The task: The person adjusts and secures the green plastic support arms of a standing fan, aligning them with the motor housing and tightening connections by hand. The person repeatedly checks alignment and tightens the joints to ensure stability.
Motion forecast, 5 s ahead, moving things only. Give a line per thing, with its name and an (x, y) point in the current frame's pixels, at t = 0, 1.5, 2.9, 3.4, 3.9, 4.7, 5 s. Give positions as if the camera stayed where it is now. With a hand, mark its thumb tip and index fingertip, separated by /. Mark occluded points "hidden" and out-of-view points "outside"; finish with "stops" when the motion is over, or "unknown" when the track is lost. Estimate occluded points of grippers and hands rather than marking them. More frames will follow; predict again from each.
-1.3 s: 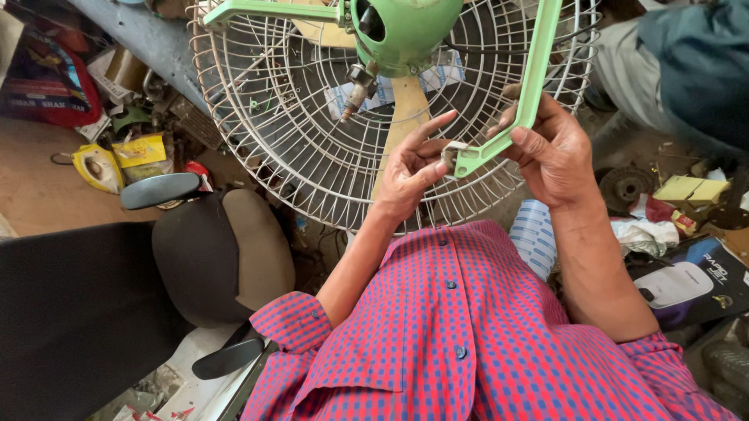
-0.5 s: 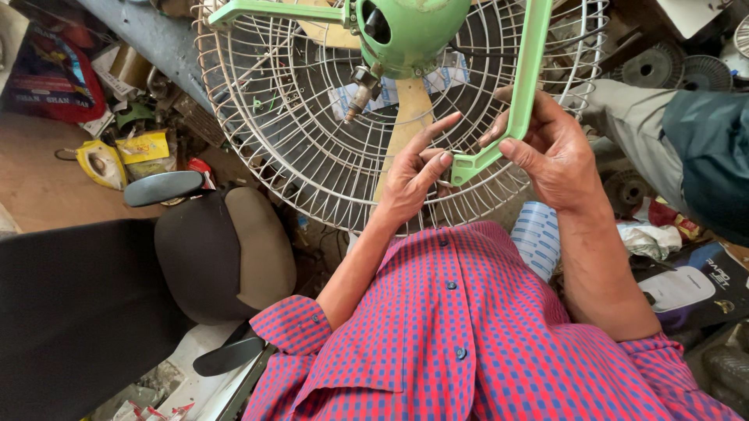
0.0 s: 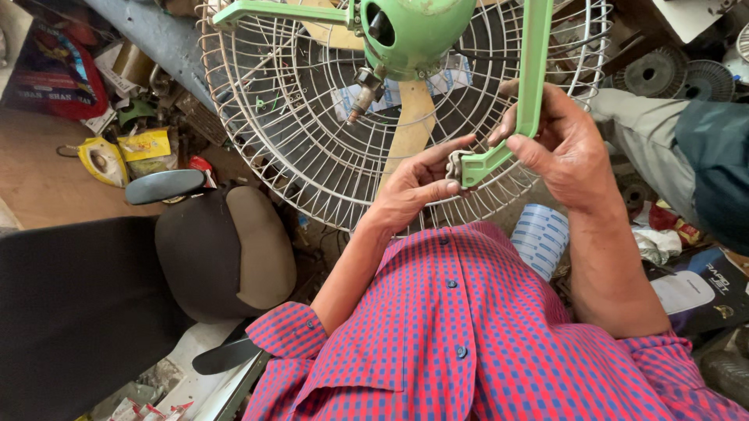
green plastic support arm: (532, 68) (557, 75) (516, 82) (481, 78) (420, 74) (425, 58) (453, 48)
left hand: (460, 187)/(469, 135) (481, 208)/(472, 123) (475, 215)/(470, 129) (467, 212)/(457, 122) (459, 212)/(430, 112) (437, 196)/(400, 91) (434, 193)/(408, 92)
right hand: (509, 143)/(506, 88) (477, 193)/(497, 169) (470, 203)/(489, 175) (463, 202)/(475, 167) (456, 209)/(455, 152) (438, 199)/(430, 147) (430, 199)/(436, 151)

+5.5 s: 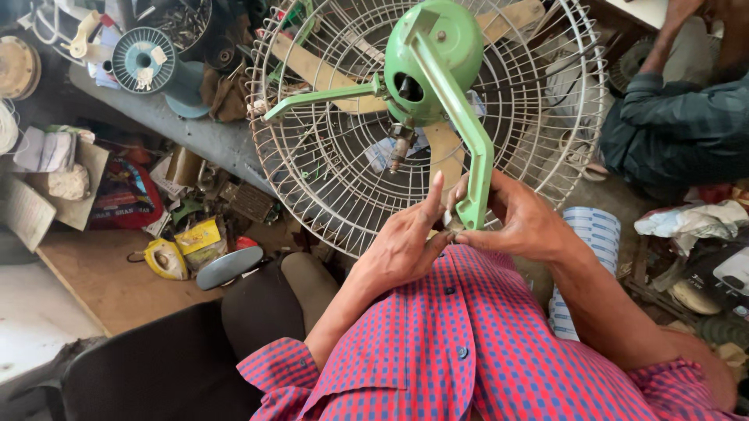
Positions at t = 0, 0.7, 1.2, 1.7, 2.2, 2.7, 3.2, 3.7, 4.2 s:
green plastic support arm: (458, 105) (481, 119) (469, 188) (442, 214) (438, 217) (443, 223) (419, 224) (456, 234) (463, 241)
left hand: (449, 237)/(434, 177) (442, 235)/(413, 160) (443, 243)/(431, 158) (438, 240)/(423, 162) (435, 245)/(416, 170) (437, 246)/(417, 182) (438, 249)/(425, 183) (440, 248)/(418, 183) (438, 248)/(418, 182)
right hand: (462, 241)/(457, 197) (452, 239)/(475, 146) (464, 237)/(464, 190) (453, 236)/(450, 212) (445, 236)/(450, 223) (448, 249)/(443, 233) (446, 252)/(456, 247) (441, 250)/(447, 237) (450, 260)/(448, 229)

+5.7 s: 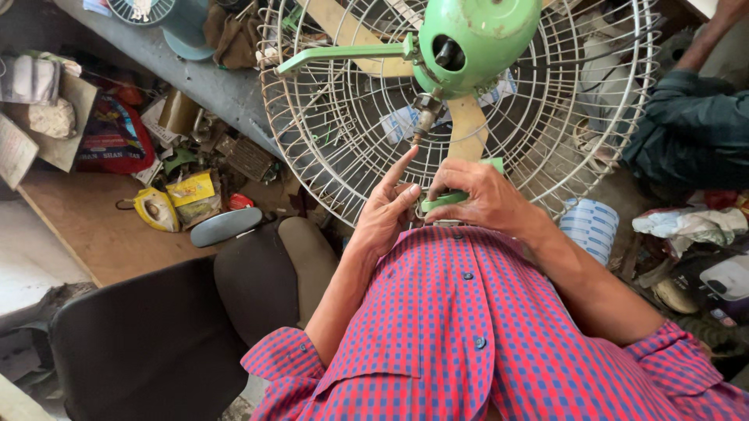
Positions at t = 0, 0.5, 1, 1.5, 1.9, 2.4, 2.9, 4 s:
green plastic support arm: (456, 196) (499, 173) (477, 189) (543, 124) (593, 110) (604, 101) (583, 95) (585, 69)
left hand: (420, 188)/(414, 149) (437, 201)/(426, 145) (456, 210)/(444, 147) (483, 200)/(487, 144) (505, 177)/(508, 133) (515, 173)/(506, 132) (526, 158)/(531, 149) (534, 159)/(543, 142)
right hand: (430, 222)/(436, 199) (441, 233)/(454, 203) (507, 174)/(483, 175) (524, 169)/(556, 125) (550, 161)/(580, 120) (563, 156)/(592, 114) (570, 136)/(567, 113) (585, 108)/(593, 77)

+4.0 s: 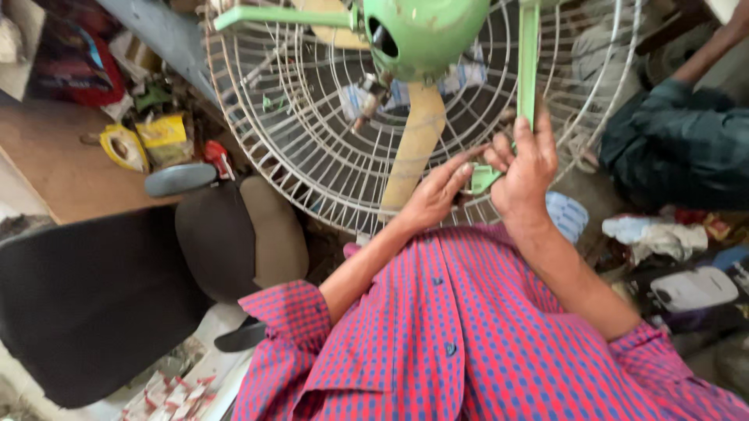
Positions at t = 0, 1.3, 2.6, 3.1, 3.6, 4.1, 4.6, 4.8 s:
green plastic support arm: (528, 80) (516, 104) (494, 112) (497, 113) (557, 119) (553, 123) (577, 133) (576, 129)
left hand: (470, 167)/(484, 150) (462, 179)/(466, 161) (468, 206)/(473, 146) (476, 207)/(476, 173) (476, 206)/(477, 177) (471, 205)/(487, 164) (477, 186)/(492, 155) (481, 181)/(494, 149)
right hand: (524, 120)/(537, 88) (505, 159)/(513, 120) (489, 171)/(490, 130) (490, 175)/(490, 134) (524, 173)/(525, 134) (525, 176)/(529, 137) (525, 175)/(541, 141) (528, 172)/(544, 137)

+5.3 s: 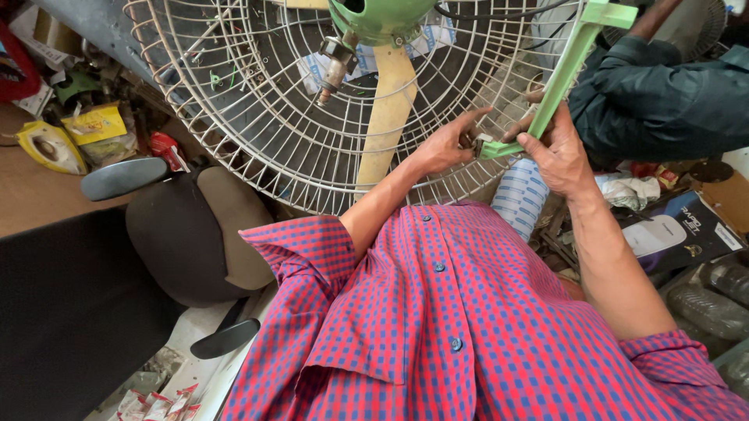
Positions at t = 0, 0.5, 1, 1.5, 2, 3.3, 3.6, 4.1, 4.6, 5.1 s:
green plastic support arm: (559, 84) (547, 81) (467, 76) (453, 79) (450, 100) (446, 95) (446, 93) (443, 91) (443, 93) (446, 97)
left hand: (470, 157)/(489, 106) (472, 147)/(494, 118) (466, 152)/(473, 143) (460, 155)/(471, 133) (437, 85)/(435, 55) (431, 75)/(424, 51) (430, 73)/(425, 52) stops
right hand: (519, 137)/(529, 99) (515, 139)/(524, 95) (474, 141)/(473, 90) (468, 140)/(471, 119) (465, 141)/(476, 138) (461, 134)/(467, 131) (458, 136)/(465, 131) (458, 135)/(465, 129) (454, 131)/(459, 124) (455, 132)/(464, 114)

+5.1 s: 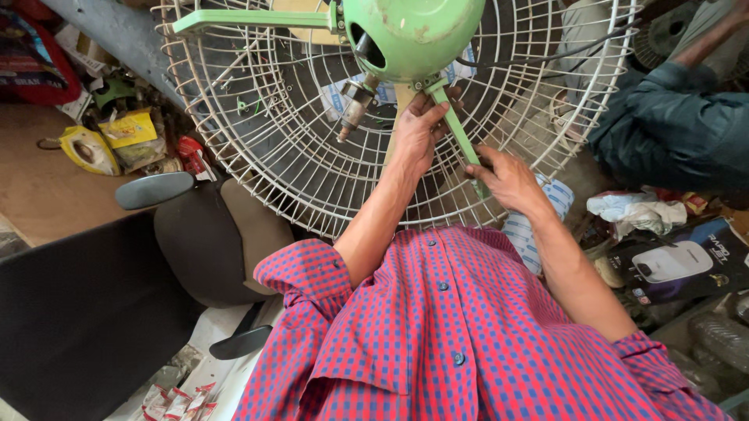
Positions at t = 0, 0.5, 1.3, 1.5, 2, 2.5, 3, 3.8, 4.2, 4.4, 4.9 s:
left hand: (445, 105)/(444, 88) (441, 96)/(439, 86) (445, 117)/(441, 98) (482, 176)/(486, 159) (487, 211)/(463, 200) (490, 194)/(469, 190) (489, 190)/(474, 198) (490, 189)/(472, 200) (489, 186)/(471, 199) (490, 188)/(473, 199) (481, 184)/(461, 159)
right hand: (466, 167)/(475, 150) (475, 180)/(472, 150) (482, 191)/(492, 178) (486, 191)/(497, 179) (488, 186)/(500, 171) (479, 180)/(483, 164) (479, 183)/(493, 170) (484, 182)/(496, 171) (483, 179)/(494, 171) (482, 180)/(495, 171) (486, 181)/(488, 169)

